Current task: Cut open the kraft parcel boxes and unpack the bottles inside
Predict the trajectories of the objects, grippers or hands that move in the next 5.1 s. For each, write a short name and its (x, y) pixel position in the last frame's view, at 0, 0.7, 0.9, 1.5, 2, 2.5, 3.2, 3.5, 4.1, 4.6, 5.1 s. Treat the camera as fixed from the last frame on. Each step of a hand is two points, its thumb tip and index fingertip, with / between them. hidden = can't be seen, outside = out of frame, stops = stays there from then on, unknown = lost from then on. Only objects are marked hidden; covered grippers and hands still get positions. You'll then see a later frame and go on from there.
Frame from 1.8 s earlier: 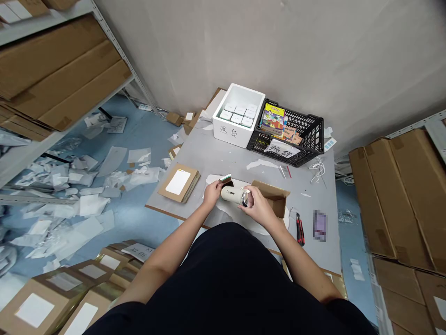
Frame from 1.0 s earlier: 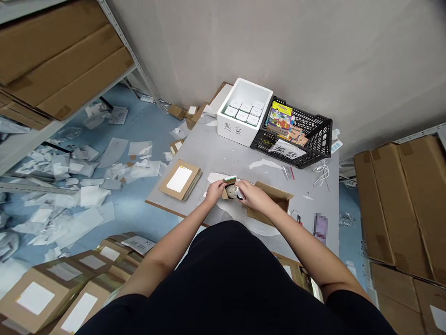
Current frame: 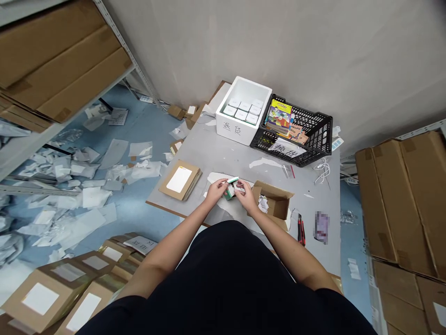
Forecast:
small white and green product box: (231, 189) (232, 189) (232, 188) (233, 186) (232, 168) (251, 74) (248, 97) stops
left hand: (227, 184)/(228, 180) (230, 196)/(232, 192) (230, 198)/(231, 192) (232, 194)/(224, 180) (229, 172)/(225, 162) (246, 71)/(247, 59) (245, 96)/(246, 91) (246, 102)/(246, 105) (246, 102)/(247, 101) (248, 150)/(248, 143) (257, 210)/(249, 193)
right hand: (236, 190)/(237, 179) (240, 193)/(236, 190) (240, 192)/(237, 191) (238, 197)/(235, 178) (233, 170)/(234, 163) (250, 86)/(259, 63) (249, 101)/(253, 93) (248, 105)/(250, 103) (275, 129)/(273, 125) (298, 202)/(304, 199) (279, 215)/(286, 213)

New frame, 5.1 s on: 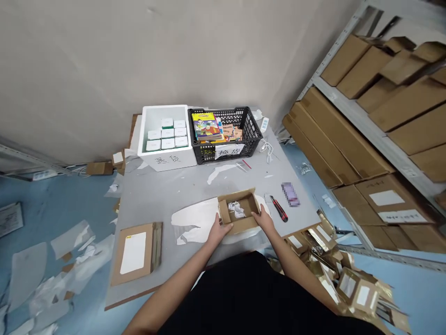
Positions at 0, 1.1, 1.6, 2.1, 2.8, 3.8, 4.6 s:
open kraft box with crumpled paper: (239, 211) (284, 271) (344, 299) (362, 304) (362, 304) hidden hidden
right hand: (254, 213)/(259, 205) (339, 307)/(324, 299) outside outside outside/(367, 334) (247, 287)/(242, 275) unknown

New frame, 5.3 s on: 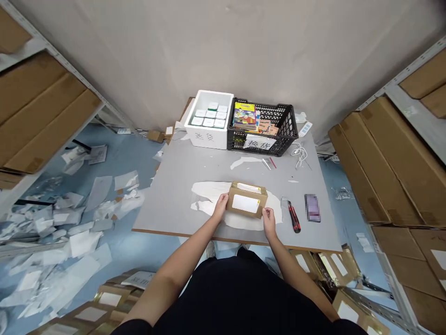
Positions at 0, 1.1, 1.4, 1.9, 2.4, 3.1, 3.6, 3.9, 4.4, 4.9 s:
taped kraft parcel with white label: (247, 200) (251, 203) (249, 215) (249, 210) (248, 203) (247, 214) (251, 215) (255, 212) (254, 207) (252, 209)
left hand: (227, 195)/(230, 194) (242, 201)/(241, 194) (243, 203)/(241, 202) (243, 202)/(239, 198) (241, 201)/(237, 196) (235, 215)/(234, 209) (238, 208)/(235, 207) (246, 210)/(243, 206) (244, 209)/(243, 202) (244, 212)/(240, 207)
right hand: (264, 210)/(264, 211) (279, 202)/(274, 199) (270, 208)/(268, 204) (271, 204)/(270, 200) (271, 203)/(270, 198) (269, 213)/(272, 202) (268, 216)/(266, 208) (272, 214)/(272, 206) (267, 211)/(265, 202) (272, 212)/(272, 203)

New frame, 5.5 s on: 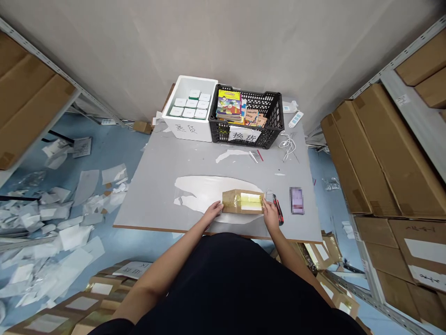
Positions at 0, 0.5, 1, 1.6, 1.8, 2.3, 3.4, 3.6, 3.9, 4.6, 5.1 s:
taped kraft parcel with white label: (243, 202) (236, 198) (247, 200) (235, 202) stops
red and black utility knife: (278, 209) (278, 209) (278, 209) (279, 205) (279, 205) (278, 203) (233, 203) (232, 202) (231, 202) (233, 203) (236, 204)
left hand: (224, 205)/(223, 202) (223, 206)/(223, 201) (227, 207)/(225, 201) (220, 207)/(215, 200) (222, 213)/(223, 204) (227, 221)/(233, 210) stops
right hand: (265, 207)/(264, 199) (245, 203)/(243, 192) (266, 203)/(264, 199) (277, 212)/(283, 207) (277, 216)/(281, 211) (273, 211)/(274, 208) (240, 208)/(230, 201) (240, 207)/(230, 200) (241, 206)/(229, 201) (244, 206)/(231, 201) (250, 207)/(237, 202)

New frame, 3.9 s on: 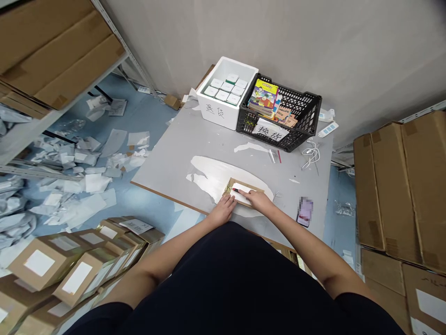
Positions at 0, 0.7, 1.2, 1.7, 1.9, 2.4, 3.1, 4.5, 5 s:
taped kraft parcel with white label: (243, 193) (243, 194) (244, 195) (244, 195) (244, 196) (245, 199) (249, 199) (249, 202) (248, 202)
red and black utility knife: (241, 192) (243, 193) (245, 195) (267, 205) (269, 206) (274, 211) (287, 220) (270, 219) (269, 221)
left hand: (229, 213)/(238, 201) (230, 211)/(238, 201) (230, 211)/(237, 202) (228, 212)/(237, 202) (228, 212)/(237, 203) (229, 213)/(238, 203) (237, 207)/(244, 199) (237, 210)/(246, 193) (237, 210)/(246, 193)
right hand: (249, 199)/(239, 191) (252, 200)/(240, 191) (257, 202)/(246, 194) (281, 211)/(266, 202) (284, 213)/(268, 204) (288, 217)/(271, 209) (293, 230)/(287, 215) (267, 231)/(271, 216) (265, 233)/(270, 219)

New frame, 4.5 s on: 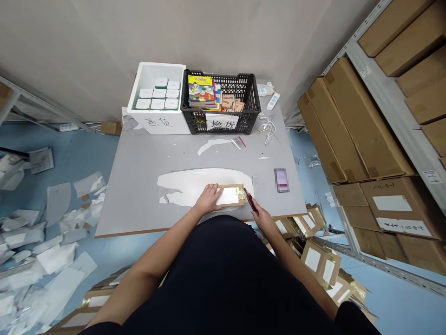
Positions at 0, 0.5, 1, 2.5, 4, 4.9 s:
taped kraft parcel with white label: (229, 195) (228, 196) (228, 196) (224, 186) (225, 190) (226, 190)
red and black utility knife: (251, 202) (251, 205) (251, 207) (241, 181) (248, 192) (243, 195)
right hand: (254, 213)/(253, 198) (253, 216)/(252, 202) (254, 219)/(253, 205) (239, 187)/(238, 185) (249, 201)/(250, 190) (244, 205)/(242, 192)

